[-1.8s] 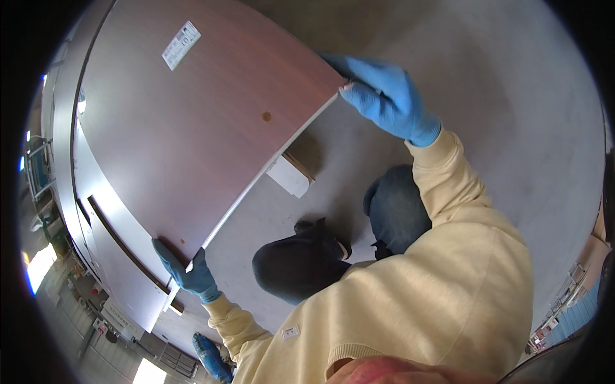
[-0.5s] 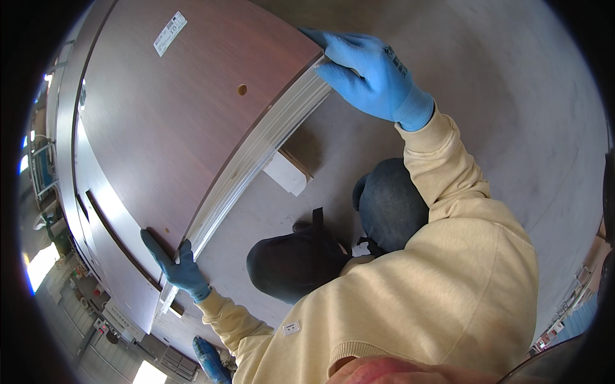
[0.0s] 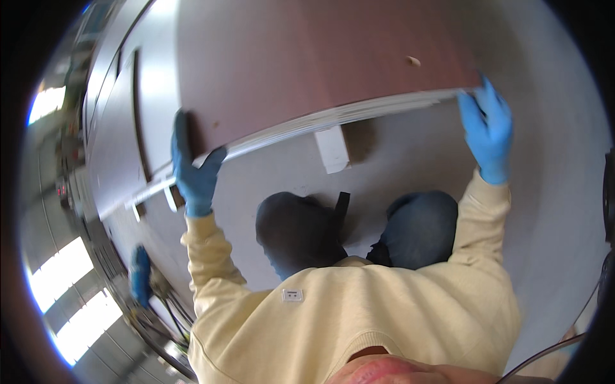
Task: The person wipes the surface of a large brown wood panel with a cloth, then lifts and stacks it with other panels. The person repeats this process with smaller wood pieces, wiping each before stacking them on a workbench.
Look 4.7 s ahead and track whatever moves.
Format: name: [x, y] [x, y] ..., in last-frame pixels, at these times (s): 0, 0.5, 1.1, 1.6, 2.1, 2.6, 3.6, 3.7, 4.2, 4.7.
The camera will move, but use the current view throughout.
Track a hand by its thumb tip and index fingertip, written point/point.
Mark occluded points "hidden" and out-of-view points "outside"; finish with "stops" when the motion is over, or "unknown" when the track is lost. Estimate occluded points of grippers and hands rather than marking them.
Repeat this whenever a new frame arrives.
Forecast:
medium brown wood panel with green sticker: [307, 48] [292, 45] [277, 25] [293, 9] [291, 8] outside stops
left hand: [223, 141]/[185, 115] [213, 150]/[187, 134] [216, 152]/[190, 133] [195, 129]/[183, 105] [194, 130]/[183, 105] [128, 157]/[118, 155] [146, 142]/[132, 141] stops
right hand: [466, 93]/[471, 68] outside outside outside outside outside [142, 56]/[143, 38] [156, 67]/[154, 53] [169, 40]/[167, 26] [171, 177]/[166, 162]

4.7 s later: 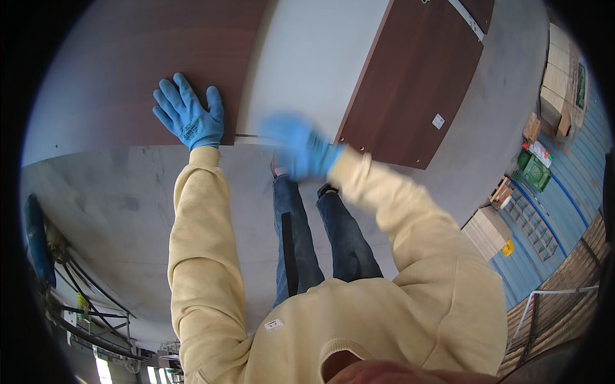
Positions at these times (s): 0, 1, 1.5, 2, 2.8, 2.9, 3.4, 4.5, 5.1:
right hand: [278, 155]/[267, 135] [325, 44]/[361, 34] [282, 152]/[301, 127] outside [281, 123]/[291, 92] [280, 118]/[297, 81] [280, 125]/[298, 85] [262, 192]/[266, 166] [353, 241]/[352, 231]

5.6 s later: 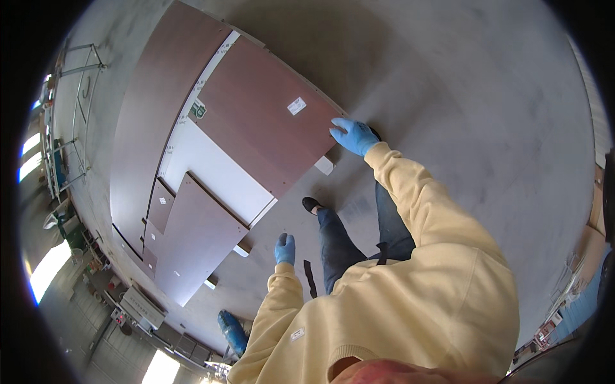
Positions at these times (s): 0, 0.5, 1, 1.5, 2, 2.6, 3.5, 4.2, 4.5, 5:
medium brown wood panel with green sticker: [264, 110] [264, 110] [253, 102] [252, 101] [251, 104] [255, 103] [262, 101] [261, 106] [259, 107] [259, 111]
left hand: [291, 234]/[285, 233] [302, 151]/[279, 142] [307, 144]/[275, 138] stops
right hand: [332, 130]/[335, 121] [303, 75]/[305, 71] [268, 66]/[269, 59] [269, 65]/[270, 61] [268, 65]/[269, 63] [286, 78]/[287, 75] [318, 97]/[318, 100] [334, 111]/[326, 110] [333, 115]/[328, 114] [345, 133]/[345, 132]

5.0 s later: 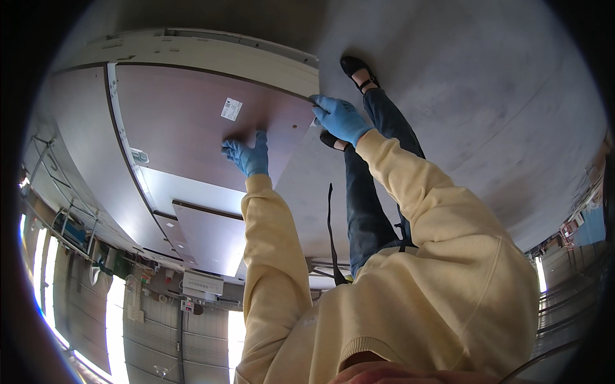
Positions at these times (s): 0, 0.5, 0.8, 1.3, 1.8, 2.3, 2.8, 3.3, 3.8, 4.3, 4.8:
medium brown wood panel with green sticker: [197, 120] [207, 130] stops
left hand: [261, 132]/[223, 140] [258, 126]/[218, 136] [253, 121]/[213, 131] [289, 168]/[258, 157] [351, 248]/[362, 226] [328, 288]/[327, 282] [310, 299]/[313, 292] [325, 306]/[325, 301] [329, 311]/[331, 306] [335, 314]/[335, 310] [343, 311]/[343, 307]
right hand: [314, 109]/[313, 102] [316, 99]/[314, 98] [367, 114]/[362, 113] [382, 152]/[376, 149] [330, 218]/[310, 209] [292, 294]/[295, 274] [299, 302]/[306, 300] [331, 310]/[335, 308] [334, 310]/[337, 308] [341, 311]/[344, 309] [349, 308]/[351, 306]

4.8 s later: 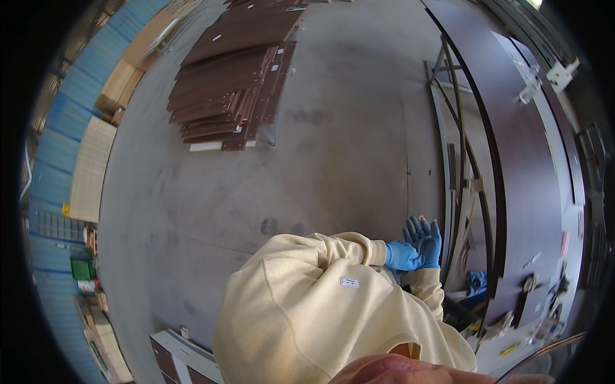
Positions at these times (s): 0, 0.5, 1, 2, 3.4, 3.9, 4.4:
left hand: [423, 260]/[409, 264] [410, 163]/[408, 178] [347, 143]/[350, 150] [333, 73]/[332, 82] [385, 86]/[380, 92] [408, 96]/[401, 101] [411, 107]/[404, 110]
right hand: [435, 220]/[421, 217] [390, 131]/[379, 141] [317, 125]/[316, 137] [333, 64]/[331, 71] [413, 118]/[405, 124] [432, 122]/[424, 128] [432, 119]/[423, 124]

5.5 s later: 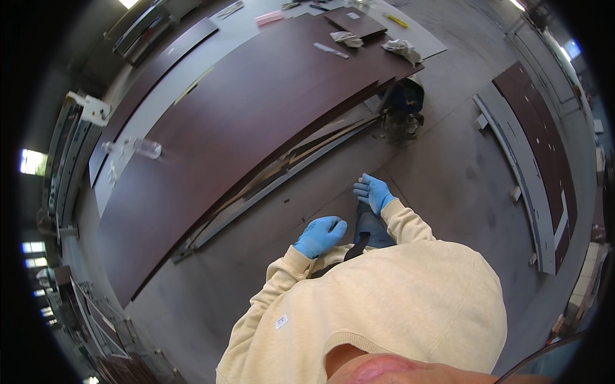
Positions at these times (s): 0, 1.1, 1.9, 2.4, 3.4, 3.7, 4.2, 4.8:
off-white wiping cloth: [402, 50] [398, 29] [394, 20] [401, 13] [384, 19] [387, 16] outside outside
small brown grooved wood panel: [356, 21] [356, 21] [356, 21] [356, 21] [353, 21] [355, 15] [386, 2] [428, 31]
left hand: [344, 223]/[342, 223] [356, 23]/[349, 27] [335, 31]/[329, 31] [393, 35]/[393, 42] [345, 33]/[343, 40] [349, 20]/[344, 25] [374, 12]/[370, 11] [413, 40]/[412, 41]
right hand: [364, 172]/[356, 179] [402, 47]/[404, 41] [398, 48]/[397, 37] [405, 34]/[396, 35] [382, 29]/[380, 34] [386, 25]/[382, 28] [384, 18]/[378, 7] [440, 20]/[440, 12]

